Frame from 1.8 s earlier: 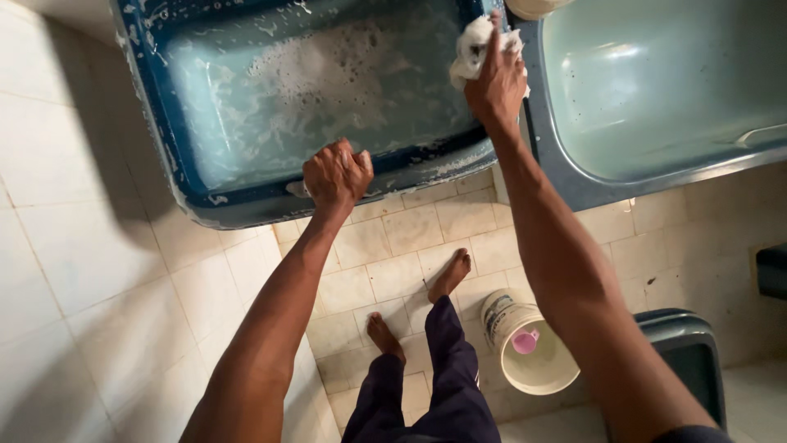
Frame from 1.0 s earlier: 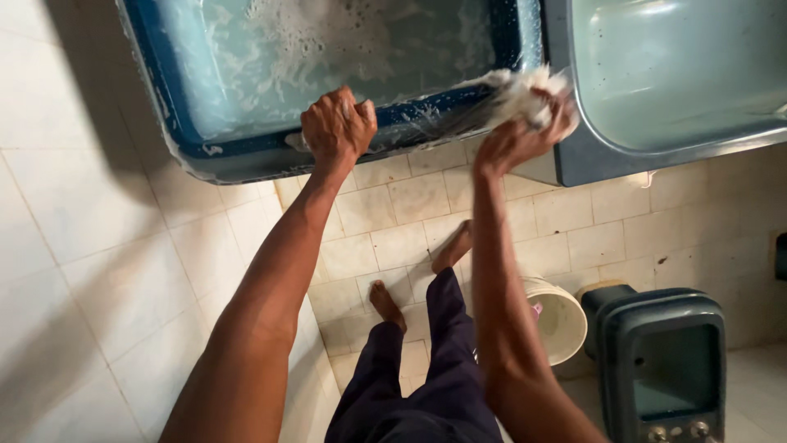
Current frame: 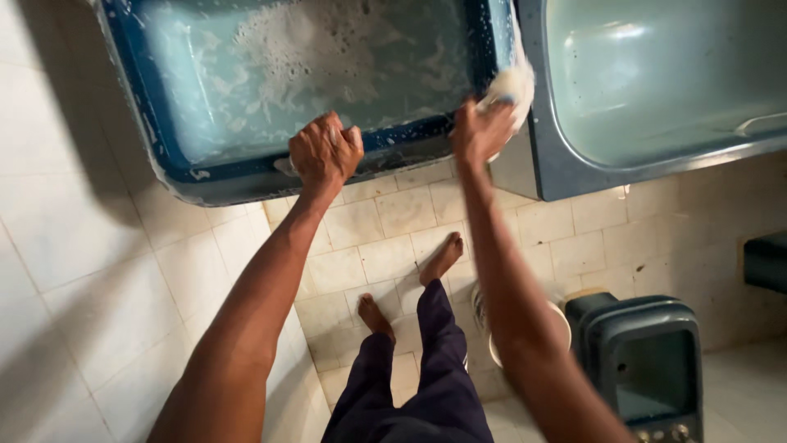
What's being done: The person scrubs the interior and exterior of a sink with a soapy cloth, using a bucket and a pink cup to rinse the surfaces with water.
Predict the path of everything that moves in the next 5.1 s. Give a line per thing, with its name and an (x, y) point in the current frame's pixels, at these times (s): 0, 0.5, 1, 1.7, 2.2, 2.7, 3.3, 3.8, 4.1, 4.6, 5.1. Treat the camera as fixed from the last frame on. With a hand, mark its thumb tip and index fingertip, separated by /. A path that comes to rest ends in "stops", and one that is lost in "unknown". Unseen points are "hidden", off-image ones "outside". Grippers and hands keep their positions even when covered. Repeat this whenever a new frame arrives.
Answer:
white soapy cloth: (510, 94) (513, 70) (457, 110) (385, 124) (434, 123) (451, 103) (368, 121) (319, 152) (391, 143) (306, 194) (246, 176)
left hand: (348, 127)/(337, 134) (347, 125)/(338, 135) (350, 126)/(340, 133) (340, 118)/(333, 123) (335, 122)/(330, 131) (325, 122)/(322, 126) (356, 108)/(348, 104) (313, 145)/(308, 133) (411, 144)/(382, 117) (302, 168)/(283, 177) (222, 171)/(184, 190)
right hand: (475, 96)/(515, 84) (476, 86)/(507, 76) (413, 135)/(447, 121) (366, 144)/(366, 128) (389, 136)/(398, 107) (415, 116)/(426, 95) (375, 112)/(366, 107) (432, 103)/(434, 103) (408, 111)/(409, 101) (416, 113)/(415, 109) (401, 121)/(403, 108)

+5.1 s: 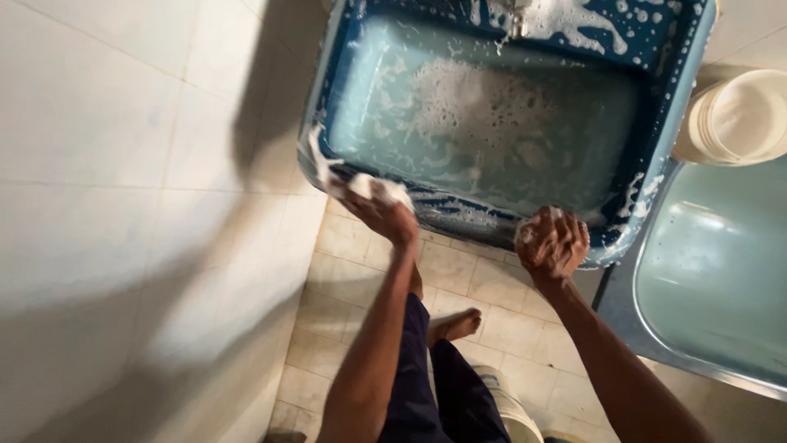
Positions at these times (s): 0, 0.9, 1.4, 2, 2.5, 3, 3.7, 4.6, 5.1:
white soapy cloth: (379, 192) outside (343, 19) outside outside outside outside outside outside
left hand: (365, 180)/(325, 176) (364, 14)/outside (356, 40)/outside outside outside outside outside outside outside
right hand: (532, 222)/(542, 214) (440, 171)/(442, 166) (378, 155)/(388, 156) (377, 155)/(393, 152) (474, 190)/(484, 190) (477, 180)/(490, 182) (466, 186)/(480, 187) (481, 185)/(497, 188) (484, 182)/(500, 178)

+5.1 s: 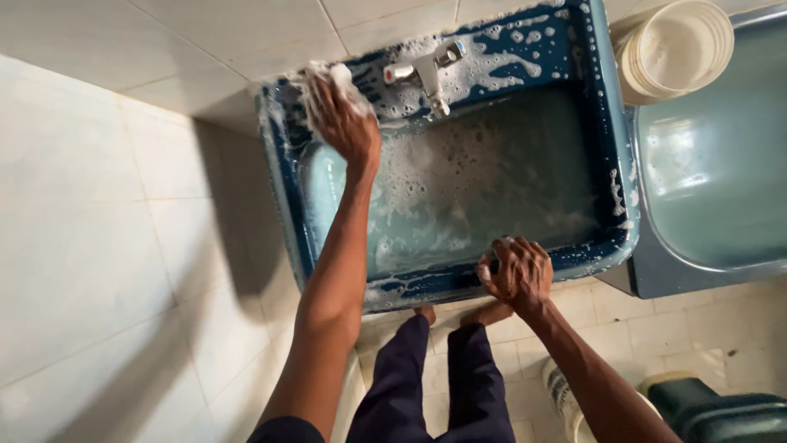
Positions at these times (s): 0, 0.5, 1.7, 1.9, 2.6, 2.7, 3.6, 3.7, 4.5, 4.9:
white soapy cloth: (334, 91) (355, 86) (345, 79) (377, 95) (410, 95) (418, 103) (476, 72) (440, 104) (492, 188) (516, 204)
left hand: (350, 98)/(330, 79) (373, 107)/(359, 86) (375, 109)/(351, 73) (391, 120)/(380, 88) (429, 121)/(423, 98) (424, 125)/(423, 113) (486, 109)/(487, 79) (467, 139)/(463, 115) (519, 179)/(513, 161) (518, 187)/(521, 172)
right hand: (484, 257)/(495, 244) (485, 254)/(497, 243) (486, 256)/(495, 244) (486, 258)/(495, 242) (484, 256)/(492, 244) (483, 259)/(493, 247) (623, 178)/(595, 146) (620, 168)/(602, 122) (599, 118)/(620, 56) (596, 117)/(615, 57)

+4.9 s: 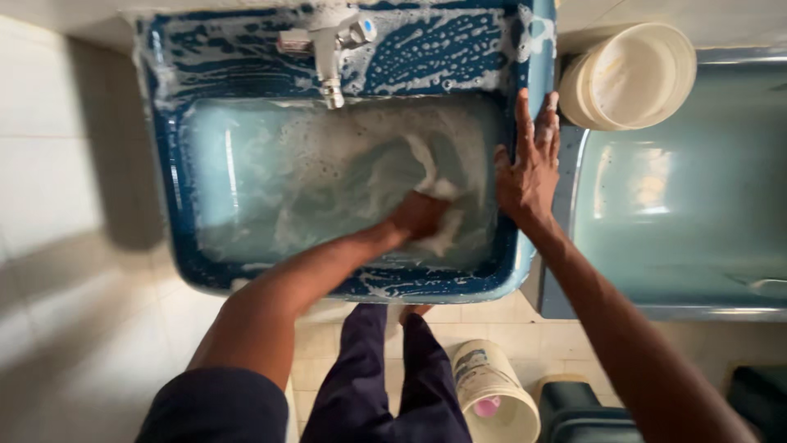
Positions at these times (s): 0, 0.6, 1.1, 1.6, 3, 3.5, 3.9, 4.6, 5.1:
white soapy cloth: (439, 209) (331, 190) (458, 194) (237, 210) (647, 70) stops
left hand: (434, 197)/(441, 181) (350, 181)/(353, 158) (454, 198)/(458, 184) (259, 244)/(256, 237) (651, 79)/(654, 43) (716, 247)/(721, 228) (676, 441)/(692, 423) outside (497, 429)/(498, 427)
right hand: (503, 152)/(528, 91) (504, 152)/(525, 91) (500, 154)/(522, 93) (502, 150)/(525, 88) (597, 331)/(592, 304) (705, 374)/(716, 355) outside outside outside

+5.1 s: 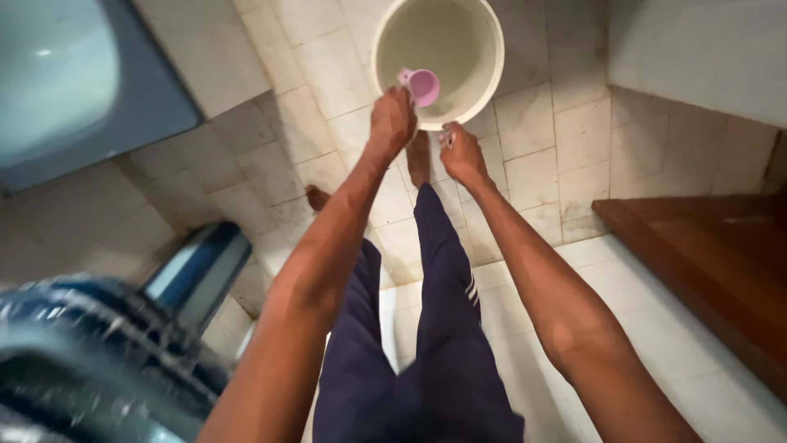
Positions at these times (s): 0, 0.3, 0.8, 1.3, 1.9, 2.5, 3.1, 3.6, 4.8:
pink plastic cup: (422, 86) (424, 88) (421, 93) (439, 83) (295, 135) outside outside outside outside
left hand: (406, 103)/(405, 100) (410, 81)/(409, 71) (410, 82)/(407, 84) (427, 85)/(417, 91) (269, 174)/(291, 192) outside outside outside outside
right hand: (440, 136)/(444, 124) (463, 105)/(467, 95) (478, 94)/(483, 85) (481, 98)/(486, 82) (408, 79)/(383, 87) outside outside outside outside

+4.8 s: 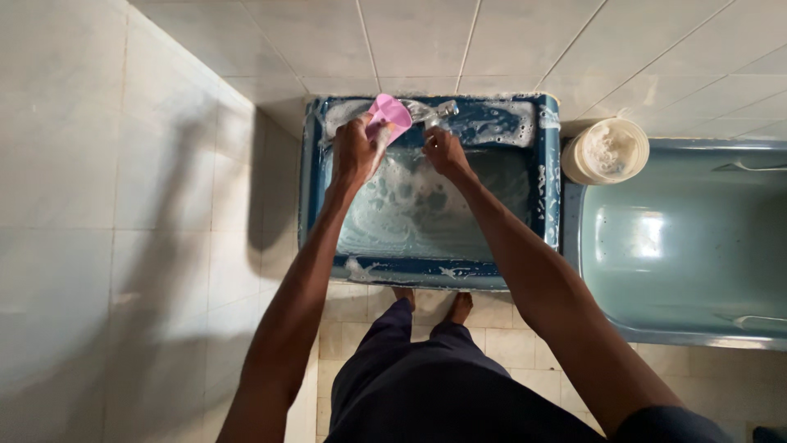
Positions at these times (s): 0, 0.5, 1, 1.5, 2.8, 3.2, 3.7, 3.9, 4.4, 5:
pink plastic cup: (389, 118) (350, 129) (283, 130) (338, 224) outside outside outside outside outside outside
left hand: (387, 125)/(373, 118) (350, 132)/(342, 122) (296, 130)/(293, 132) (340, 228)/(334, 225) outside outside outside outside outside outside
right hand: (427, 141)/(426, 140) (417, 160)/(413, 152) (398, 175)/(393, 162) (419, 218)/(412, 206) outside outside outside outside outside outside

